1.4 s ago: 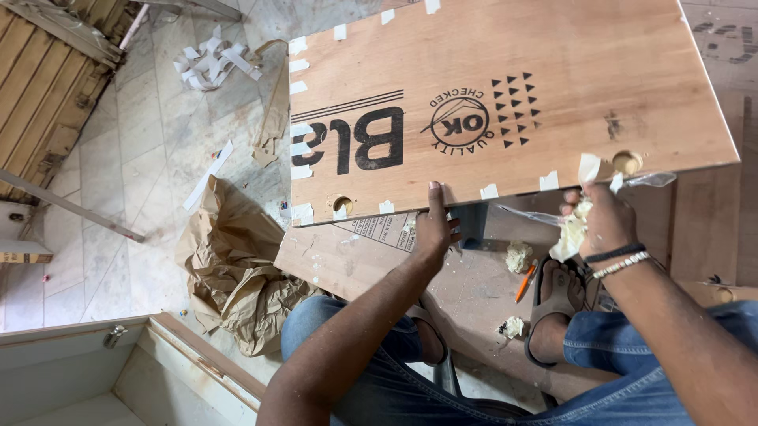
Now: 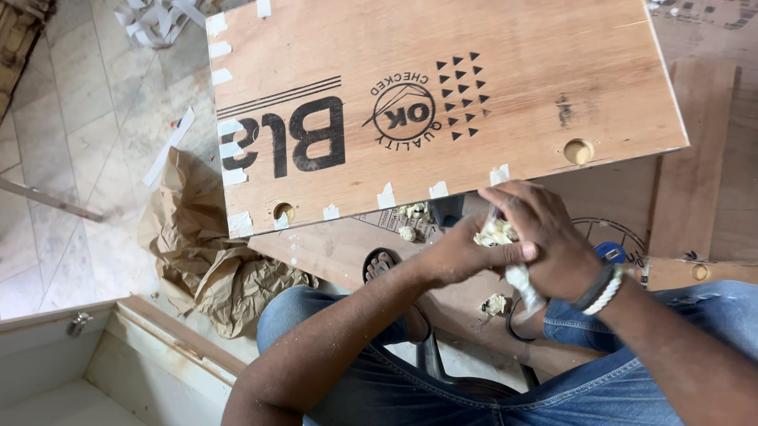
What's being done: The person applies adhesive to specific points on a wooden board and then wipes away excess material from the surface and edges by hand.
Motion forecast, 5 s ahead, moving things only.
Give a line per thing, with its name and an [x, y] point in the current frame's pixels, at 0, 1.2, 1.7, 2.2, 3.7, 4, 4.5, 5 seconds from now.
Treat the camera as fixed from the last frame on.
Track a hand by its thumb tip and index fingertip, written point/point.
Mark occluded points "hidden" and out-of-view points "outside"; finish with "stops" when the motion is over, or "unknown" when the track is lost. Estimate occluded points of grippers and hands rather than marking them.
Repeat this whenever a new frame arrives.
crumpled wad of masking tape: [497, 235] [481, 218] [490, 218] [484, 228] [442, 241] [429, 226] [426, 233] [428, 243]
left hand: [526, 256]/[518, 238] [502, 211]/[497, 223] [480, 183]/[483, 202] [497, 217]/[481, 212] [473, 267]/[447, 236] [461, 246]/[439, 239] [450, 253]/[435, 237] [448, 263]/[434, 254]
right hand: [498, 239]/[484, 195] [509, 173]/[517, 170] [506, 205]/[518, 201] [477, 270]/[487, 263] [444, 197]/[456, 193] [446, 195]/[456, 192] [455, 209]/[458, 203] [447, 225]/[455, 246]

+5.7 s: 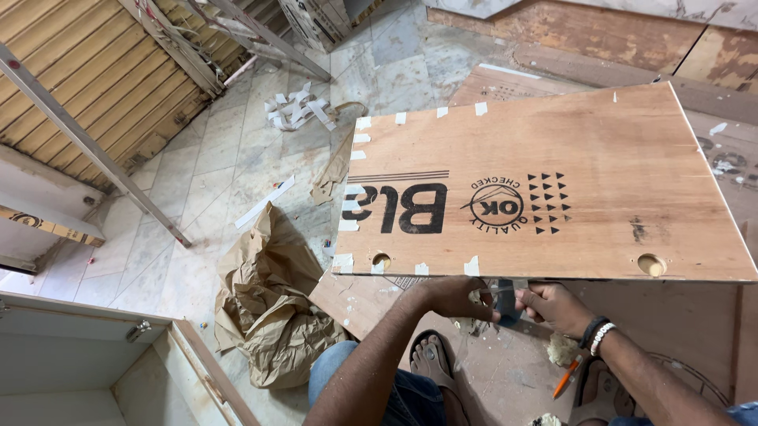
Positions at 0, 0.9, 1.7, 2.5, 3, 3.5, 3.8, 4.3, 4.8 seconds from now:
crumpled wad of masking tape: [477, 297] [467, 267] [446, 257] [461, 258] [464, 258] [476, 278] [444, 242] [352, 220] [371, 217]
left hand: [497, 323]/[484, 307] [491, 288]/[477, 283] [457, 267]/[460, 254] [474, 271]/[470, 257] [478, 274]/[472, 259] [493, 303]/[499, 261] [467, 252]/[463, 237] [367, 218]/[356, 224] [397, 216]/[384, 217]
right hand: [522, 294]/[522, 308] [545, 283]/[525, 294] [531, 258]/[530, 252] [492, 258]/[498, 257] [512, 292]/[508, 286] [506, 285]/[494, 277] [545, 270]/[547, 253] [541, 255]/[542, 237] [560, 255]/[560, 247]

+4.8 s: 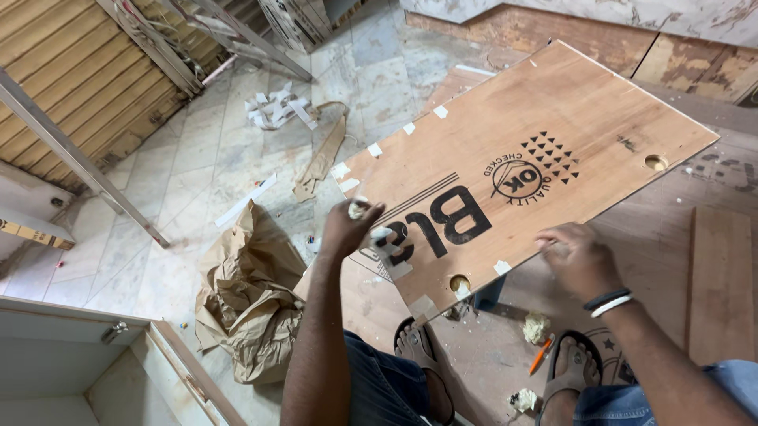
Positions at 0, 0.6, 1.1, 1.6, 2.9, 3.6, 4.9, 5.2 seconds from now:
crumpled wad of masking tape: [356, 209] [442, 243] [440, 242] [441, 240] [475, 260] [409, 216] [441, 236] [445, 237]
left hand: [384, 208]/[369, 210] [462, 254]/[451, 239] [462, 251]/[448, 233] [462, 249]/[450, 233] [494, 279]/[504, 245] [436, 220]/[420, 211] [453, 250]/[441, 235] [457, 255]/[446, 236]
right hand: [542, 243]/[542, 235] [498, 272]/[502, 265] [493, 272]/[500, 264] [496, 270]/[502, 263] [505, 332]/[501, 324] [480, 286]/[476, 272] [474, 315]/[480, 308] [483, 316]/[491, 315]

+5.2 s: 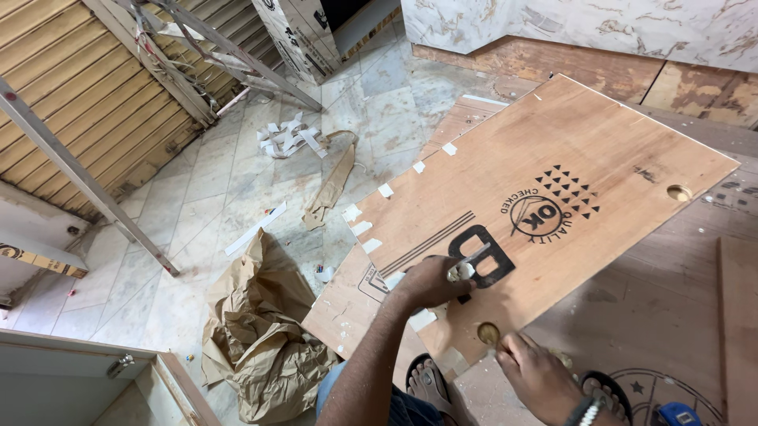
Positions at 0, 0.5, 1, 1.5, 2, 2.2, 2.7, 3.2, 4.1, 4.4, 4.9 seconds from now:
plywood board with black print and two hinge holes: [531, 201] [530, 201] [532, 203] [532, 203] [562, 199] [573, 205] [565, 191] [553, 200] [553, 200] [553, 200] [539, 197]
crumpled wad of masking tape: [461, 271] [468, 278] [506, 313] [517, 304] [526, 306] [537, 308] [526, 299] [532, 313] [532, 287] [601, 270] [554, 268]
left hand: [473, 290]/[461, 269] [478, 296]/[466, 281] [519, 349]/[524, 316] [527, 324]/[525, 304] [538, 329]/[530, 301] [550, 329]/[541, 306] [543, 319]/[528, 307] [527, 284]/[534, 293] [447, 240]/[524, 258] [465, 245]/[457, 229] [370, 233]/[384, 240]
right hand: [502, 354]/[510, 353] [527, 410]/[516, 360] [532, 339]/[519, 331] [526, 311]/[520, 300] [484, 306]/[484, 293] [473, 307]/[475, 293] [478, 301]/[484, 284] [505, 301]/[513, 270] [519, 285]/[511, 269] [589, 243]/[579, 224] [539, 270]/[543, 250]

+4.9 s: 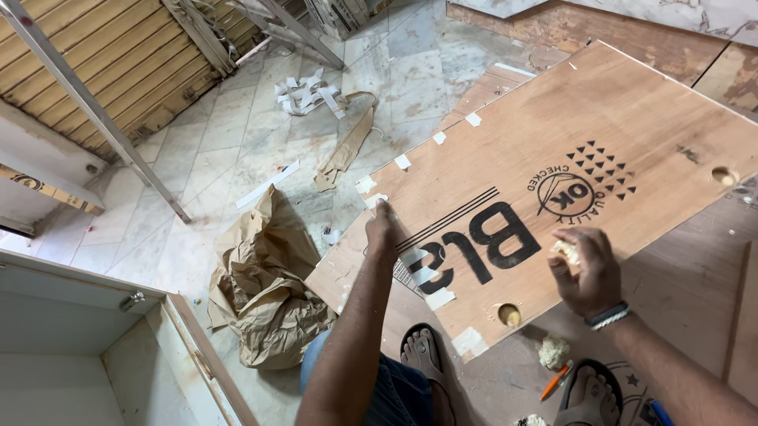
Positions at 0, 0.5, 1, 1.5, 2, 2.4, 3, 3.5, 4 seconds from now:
plywood board with black print and two hinge holes: [561, 178] [573, 165] [578, 159] [580, 162] [578, 163] [578, 162] [582, 163] [577, 171] [574, 170]
crumpled wad of masking tape: [566, 253] [599, 308] hidden hidden hidden hidden hidden [590, 346] [561, 381]
left hand: [381, 200]/[394, 209] [400, 210]/[389, 217] [527, 263]/[492, 213] [522, 275]/[500, 226] [525, 274]/[501, 226] [526, 272]/[501, 226] [528, 272]/[504, 225] [531, 360]/[506, 334] [536, 358]/[525, 347]
right hand: [550, 254]/[557, 233] [566, 314]/[561, 284] [532, 355]/[524, 328] [530, 355]/[532, 331] [529, 349]/[536, 333] [530, 343]/[535, 330] [538, 351]/[543, 337] [557, 348]/[579, 346] [547, 329]/[532, 365]

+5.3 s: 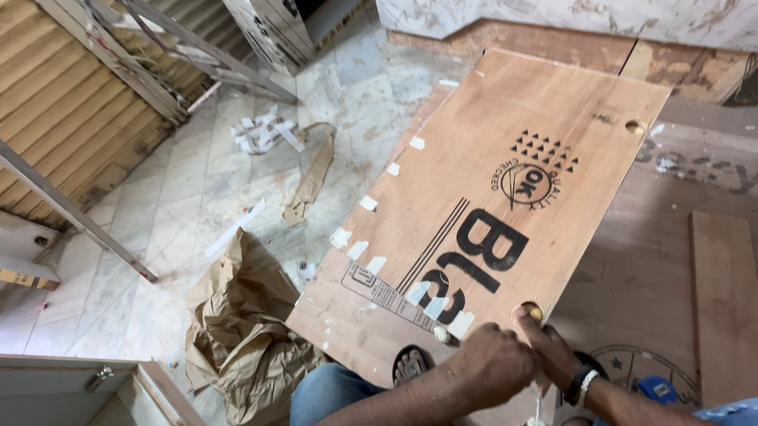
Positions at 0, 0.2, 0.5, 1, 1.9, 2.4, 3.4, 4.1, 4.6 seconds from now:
plywood board with black print and two hinge holes: [519, 175] [535, 163] [536, 176] [520, 173] [524, 185] [523, 180] [510, 182] stops
crumpled wad of masking tape: [546, 362] [547, 359] hidden hidden [592, 388] [609, 401] [547, 398] [557, 398] [540, 362]
left hand: [521, 384]/[513, 377] [532, 373]/[515, 330] [538, 373]/[531, 356] [543, 384]/[549, 379] [530, 405]/[535, 406] [516, 424]/[534, 397] [502, 399]/[500, 362] [503, 390]/[502, 371] [504, 386]/[502, 369]
right hand: [524, 311]/[515, 338] [543, 308]/[523, 317] [545, 300]/[532, 318] [543, 301]/[527, 310] [553, 352]/[559, 383] [550, 372]/[577, 396] [525, 368]/[530, 387] [529, 378]/[535, 388] [536, 400]/[546, 407]

